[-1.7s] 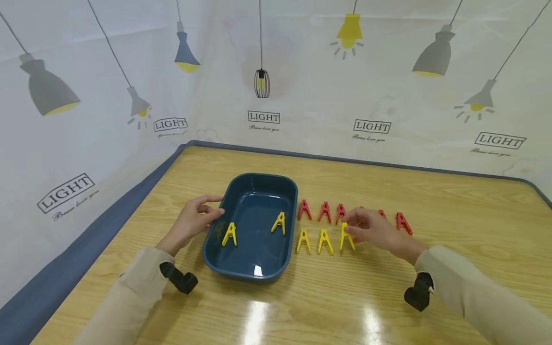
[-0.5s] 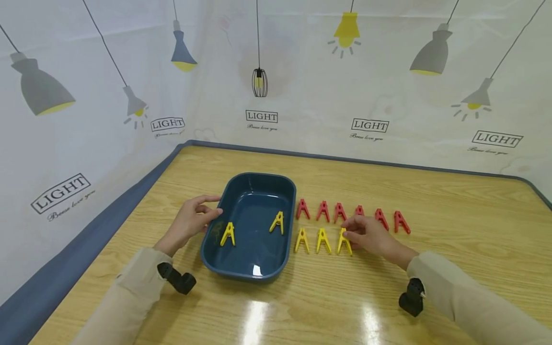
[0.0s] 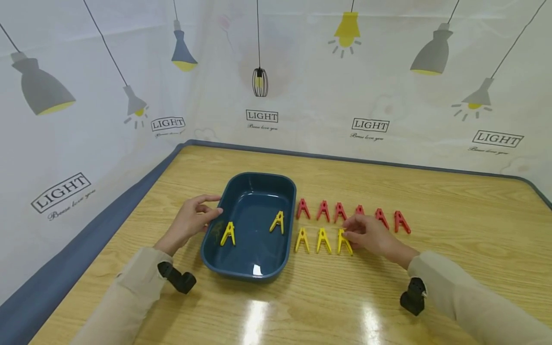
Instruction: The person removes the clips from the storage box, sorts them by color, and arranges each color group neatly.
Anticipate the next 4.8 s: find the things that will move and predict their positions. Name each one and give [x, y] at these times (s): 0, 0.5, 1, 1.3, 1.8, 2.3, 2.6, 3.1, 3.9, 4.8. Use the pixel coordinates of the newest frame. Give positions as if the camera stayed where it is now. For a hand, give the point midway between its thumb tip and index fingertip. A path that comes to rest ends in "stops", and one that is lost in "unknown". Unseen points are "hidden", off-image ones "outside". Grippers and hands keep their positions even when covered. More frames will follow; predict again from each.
right hand: [341, 229] [343, 235] [344, 236] [344, 235] [336, 217] [294, 189] [263, 185] [238, 187] [234, 213] [232, 226]

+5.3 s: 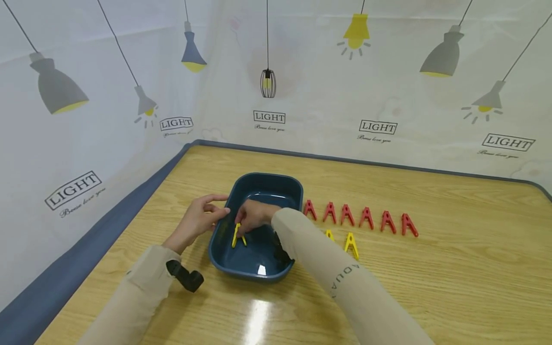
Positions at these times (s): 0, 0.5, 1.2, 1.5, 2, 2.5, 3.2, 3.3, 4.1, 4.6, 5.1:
yellow plastic clothespin: [238, 234] [239, 232] [241, 215] [251, 212] [285, 215] [336, 220] [376, 240] [376, 242] [374, 245] stops
right hand: [240, 227] [241, 225] [241, 207] [249, 203] [283, 205] [332, 211] [370, 226] [370, 229] [366, 232] stops

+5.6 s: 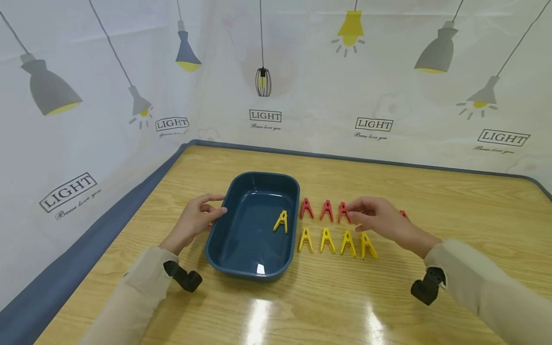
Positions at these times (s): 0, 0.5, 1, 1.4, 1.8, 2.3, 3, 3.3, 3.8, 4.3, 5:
yellow plastic clothespin: [282, 220] [282, 220] [282, 220] [282, 220] [282, 220] [280, 223] [280, 223] [279, 223] [266, 225] [261, 224] [259, 222]
right hand: [343, 211] [294, 204] [269, 201] [264, 205] [263, 208] [266, 211] [268, 212] [272, 217] [263, 216] [259, 216] [258, 217]

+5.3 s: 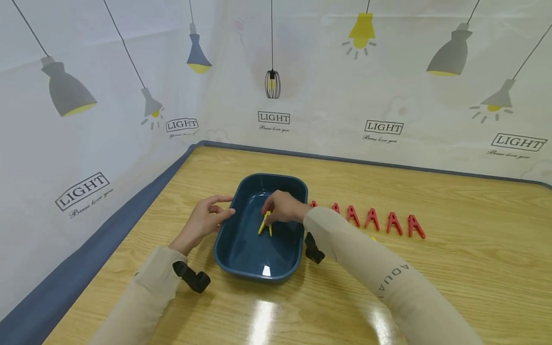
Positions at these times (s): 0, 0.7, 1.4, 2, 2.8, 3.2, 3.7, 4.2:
yellow plastic clothespin: [267, 222] [265, 220] [289, 205] [353, 214] [397, 240] [398, 248] stops
right hand: [265, 217] [263, 211] [289, 196] [349, 202] [389, 224] [389, 232] stops

